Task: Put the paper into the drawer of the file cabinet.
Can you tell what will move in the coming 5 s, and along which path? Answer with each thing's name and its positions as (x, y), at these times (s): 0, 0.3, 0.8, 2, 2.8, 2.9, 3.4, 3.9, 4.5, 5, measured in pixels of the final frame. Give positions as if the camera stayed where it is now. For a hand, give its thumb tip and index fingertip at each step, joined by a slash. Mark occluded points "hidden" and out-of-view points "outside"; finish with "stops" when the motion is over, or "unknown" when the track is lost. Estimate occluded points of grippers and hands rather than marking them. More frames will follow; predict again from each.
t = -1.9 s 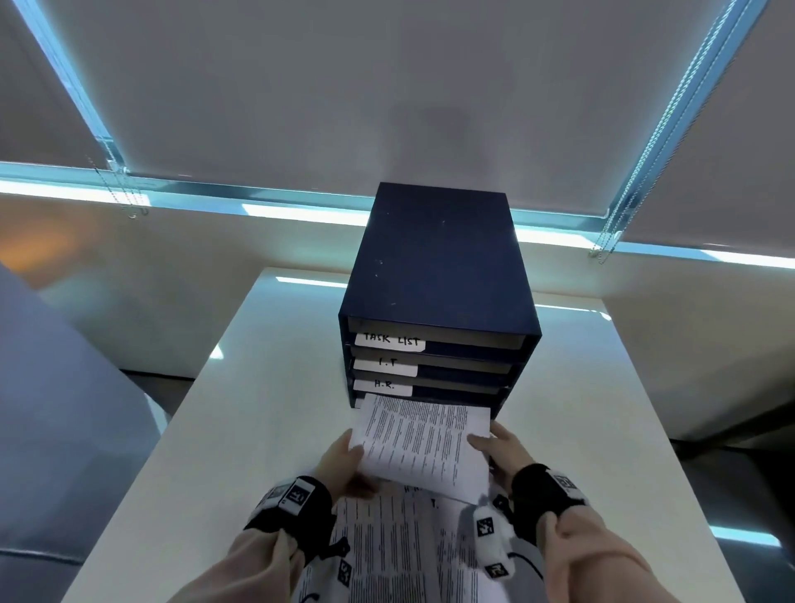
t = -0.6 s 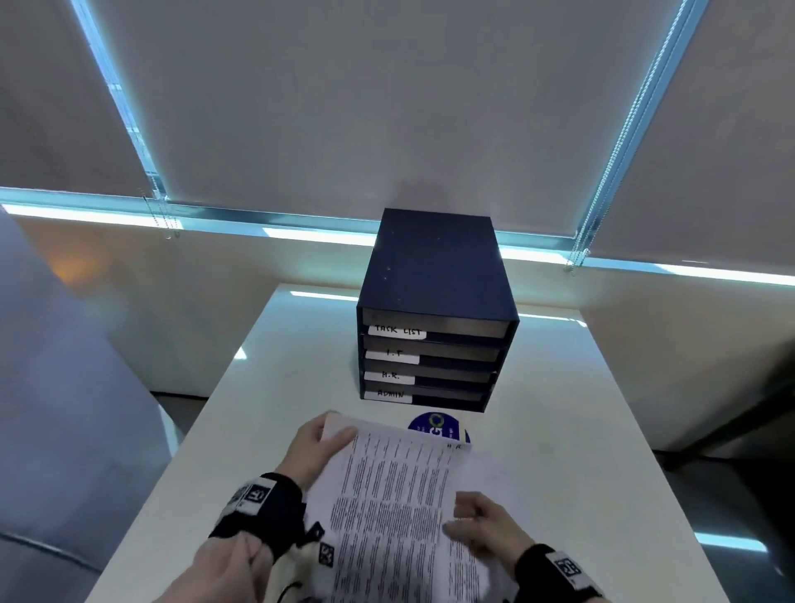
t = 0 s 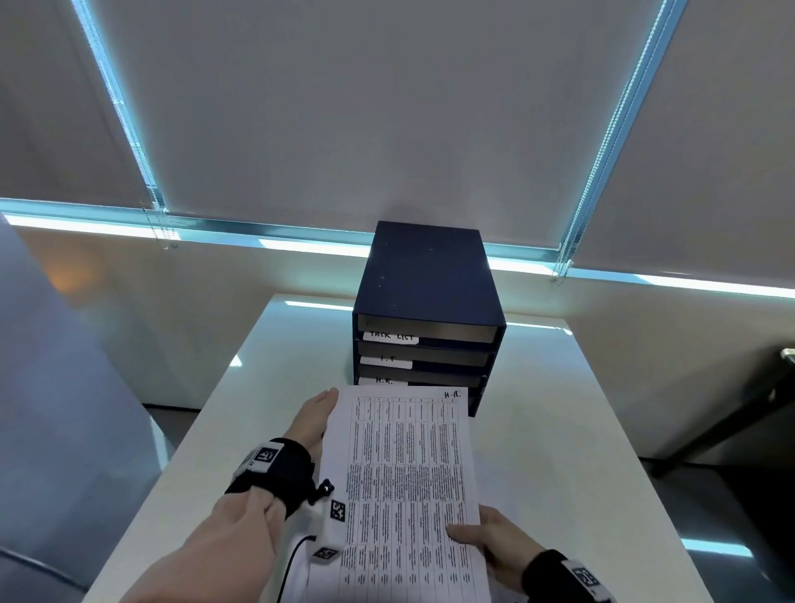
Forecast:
printed sheet marked H.R.: (402, 491) (402, 489) (425, 429) hidden hidden hidden hidden hidden hidden hidden
printed sheet marked I.T.: (453, 562) (453, 562) (453, 562) (415, 563) (410, 499) (411, 499) (416, 470) (422, 402) hidden hidden
printed sheet marked Task List: hidden hidden hidden hidden hidden hidden hidden (404, 519) (404, 519) (396, 570)
left hand: (335, 390)/(349, 399) (339, 393)/(350, 402) (378, 426)/(381, 435) (379, 481)/(384, 456) (353, 391)/(374, 395) (353, 393)/(374, 396) (363, 393)/(366, 394) (379, 399)/(381, 399) (381, 358)/(381, 354) (365, 508)/(368, 485)
right hand: (447, 532)/(433, 513) (452, 529)/(443, 501) (469, 444)/(481, 432) (473, 524)/(466, 508) (459, 513)/(450, 492) (460, 513)/(449, 493) (472, 499)/(464, 474) (465, 391)/(460, 376) (454, 365)/(454, 357) (474, 531)/(468, 521)

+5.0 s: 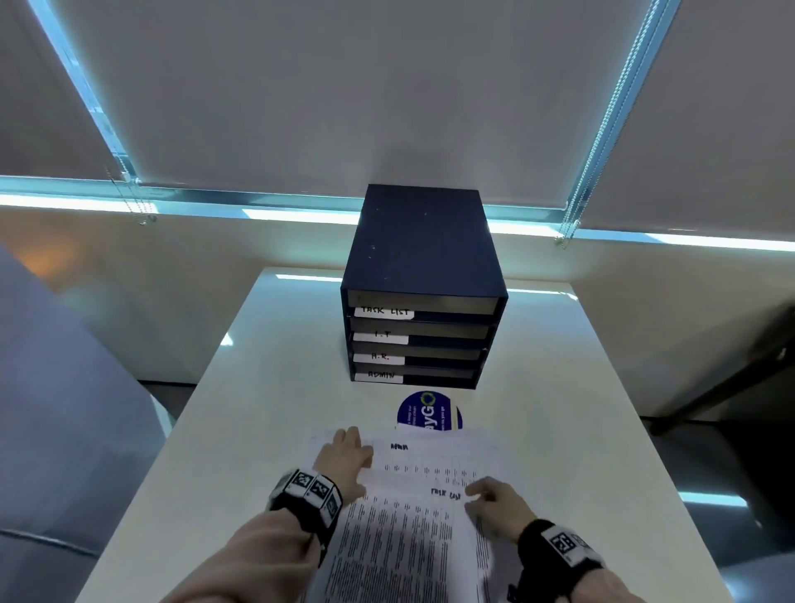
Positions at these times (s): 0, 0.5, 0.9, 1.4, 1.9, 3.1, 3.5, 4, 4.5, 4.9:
printed sheet marked Task List: (395, 551) (402, 489) (399, 490) (418, 403) (420, 332) hidden hidden hidden hidden hidden
printed sheet marked Admin: (425, 464) (425, 464) (425, 464) (425, 464) (425, 464) (426, 518) (407, 490) (406, 482) (421, 415) (413, 393)
left hand: (363, 488)/(365, 465) (353, 382)/(361, 385) (342, 382)/(357, 383) (356, 361)/(369, 366) (368, 349)/(377, 348) (388, 429)/(386, 432) (347, 381)/(368, 378) (338, 385)/(347, 384) (371, 424)/(374, 424) (368, 400)/(369, 397)
right hand: (474, 508)/(469, 498) (449, 489)/(455, 469) (452, 491)/(441, 470) (475, 417)/(469, 397) (467, 357)/(467, 357) (483, 492)/(507, 459) (471, 482)/(469, 461) (466, 487)/(473, 469) (465, 422)/(474, 408) (455, 413)/(471, 407)

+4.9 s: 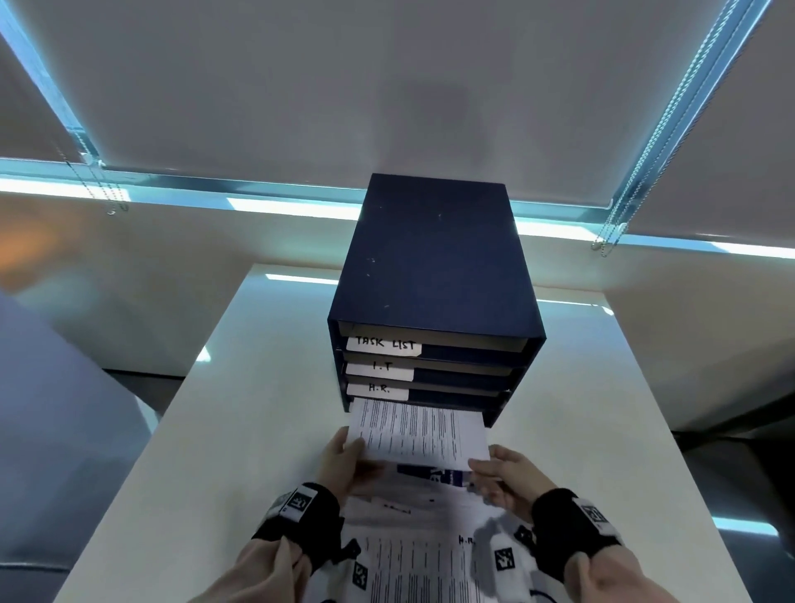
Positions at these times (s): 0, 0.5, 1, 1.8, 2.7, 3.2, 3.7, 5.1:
printed sheet marked H.R.: (420, 569) (420, 569) outside outside (414, 539) (421, 511) (422, 430) hidden
printed sheet marked I.T.: hidden hidden hidden hidden hidden hidden (416, 555) outside
left hand: (363, 443)/(365, 437) (362, 438)/(366, 446) (352, 549)/(349, 547) (360, 515)/(360, 510) (328, 418)/(342, 430) (341, 499)/(342, 498) (364, 452)/(375, 443) (356, 470)/(360, 476)
right hand: (468, 466)/(487, 458) (474, 449)/(462, 439) (507, 588)/(501, 564) (487, 582)/(492, 548) (473, 589)/(458, 557) (485, 549)/(479, 518) (474, 460)/(482, 445) (480, 574)/(478, 538)

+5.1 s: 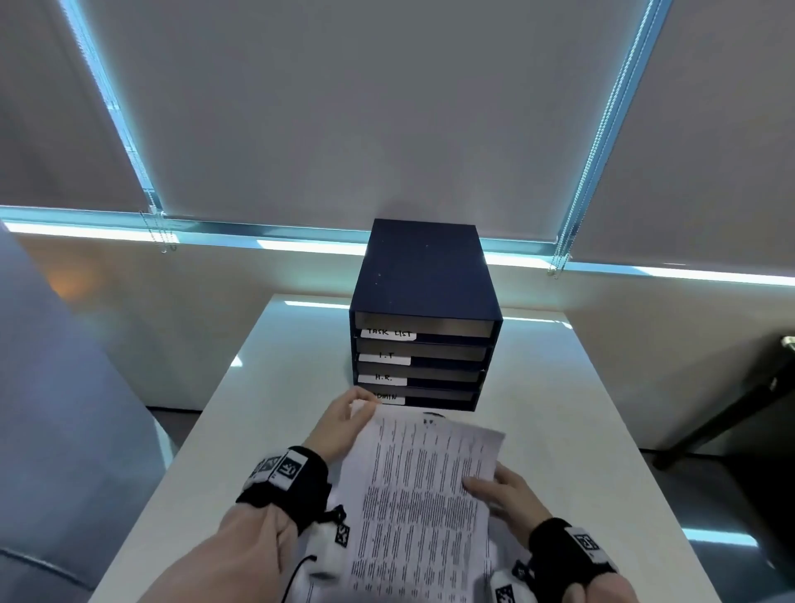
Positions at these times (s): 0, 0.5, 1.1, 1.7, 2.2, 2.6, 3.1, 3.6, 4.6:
printed sheet marked I.T.: (420, 507) (412, 488) (423, 429) (420, 368) hidden hidden hidden hidden hidden
printed sheet marked Task List: hidden hidden (410, 549) (410, 549) (410, 549) (409, 542) (403, 555) (400, 508) (411, 439)
left hand: (373, 404)/(376, 410) (348, 383)/(362, 373) (365, 410)/(367, 407) (378, 377)/(378, 375) (377, 450)/(378, 433) (361, 479)/(369, 450) (355, 484)/(360, 475) (363, 404)/(370, 409) (354, 363)/(354, 368)
right hand: (464, 484)/(463, 467) (467, 491)/(455, 468) (466, 435)/(476, 422) (466, 391)/(468, 385) (471, 465)/(461, 464) (470, 509)/(459, 497) (473, 518)/(467, 499) (459, 487)/(464, 474) (478, 440)/(468, 419)

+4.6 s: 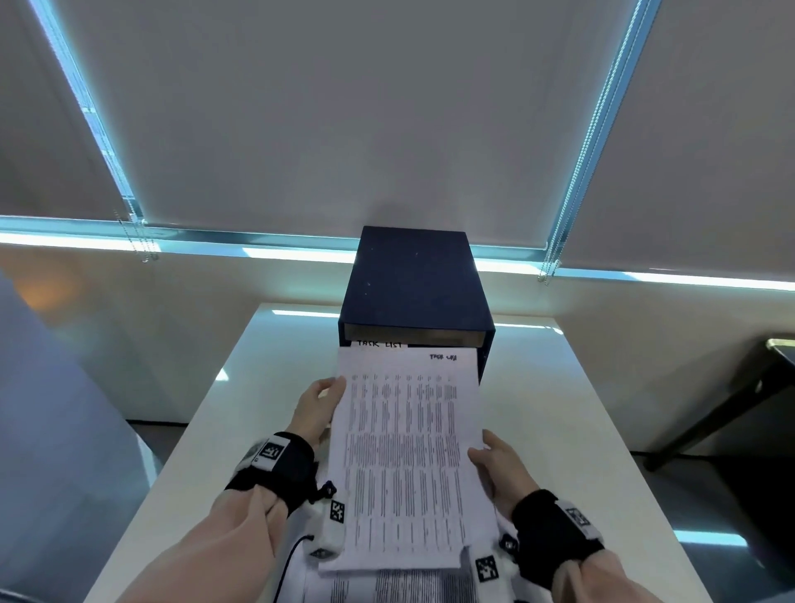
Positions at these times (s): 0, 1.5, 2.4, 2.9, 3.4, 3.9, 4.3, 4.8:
printed sheet marked Task List: (404, 451) (411, 363) hidden hidden hidden hidden hidden hidden
printed sheet marked Admin: (410, 588) (410, 588) (428, 556) (402, 499) (398, 510) (409, 444) (417, 452) (407, 412)
left hand: (343, 377)/(344, 382) (368, 367)/(372, 362) (388, 493)/(388, 479) (337, 413)/(350, 422) (334, 421)/(347, 431) (362, 463)/(356, 468) (388, 490)/(377, 482) (360, 438)/(361, 427)
right hand: (472, 454)/(461, 433) (459, 366)/(459, 363) (476, 529)/(492, 496) (449, 510)/(454, 491) (458, 527)/(455, 503) (456, 451)/(452, 448) (476, 475)/(470, 456) (451, 433)/(468, 433)

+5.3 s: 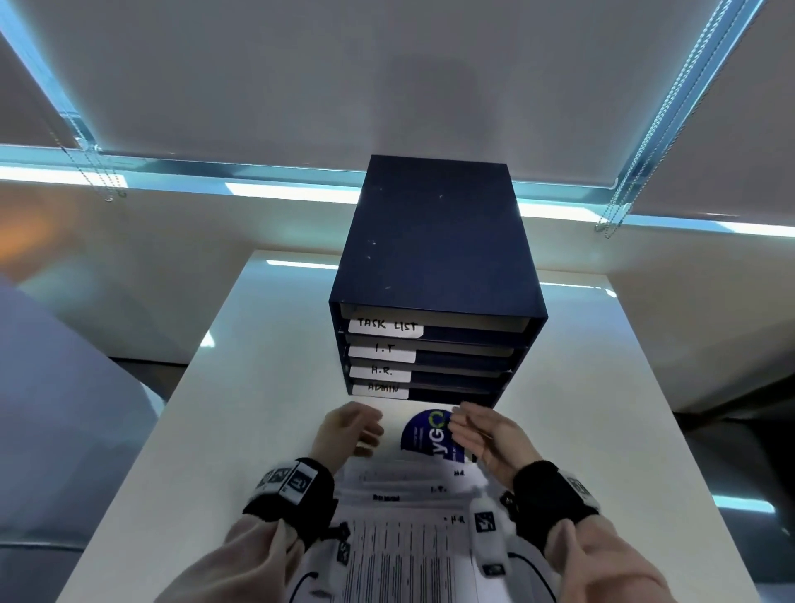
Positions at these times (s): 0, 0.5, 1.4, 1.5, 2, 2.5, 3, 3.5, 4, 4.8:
printed sheet marked H.R.: (401, 559) outside (399, 544) (397, 543) (415, 492) (438, 443) (418, 410) hidden hidden hidden
printed sheet marked I.T.: hidden hidden hidden hidden (407, 554) (407, 554) (407, 554) (407, 554) (421, 562) (404, 508)
left hand: (369, 412)/(379, 420) (341, 536)/(335, 501) (313, 419)/(337, 419) (311, 418)/(333, 421) (344, 482)/(352, 484) (376, 472)/(380, 469) (360, 427)/(368, 426) (378, 433)/(381, 438) (368, 544)/(355, 541) (318, 436)/(322, 463)
right hand: (469, 417)/(458, 409) (468, 578)/(471, 556) (459, 601)/(448, 566) (457, 599)/(446, 563) (483, 513)/(473, 489) (496, 452)/(503, 425) (463, 434)/(470, 431) (467, 425)/(457, 417) (495, 560)/(507, 519) (481, 541)/(463, 513)

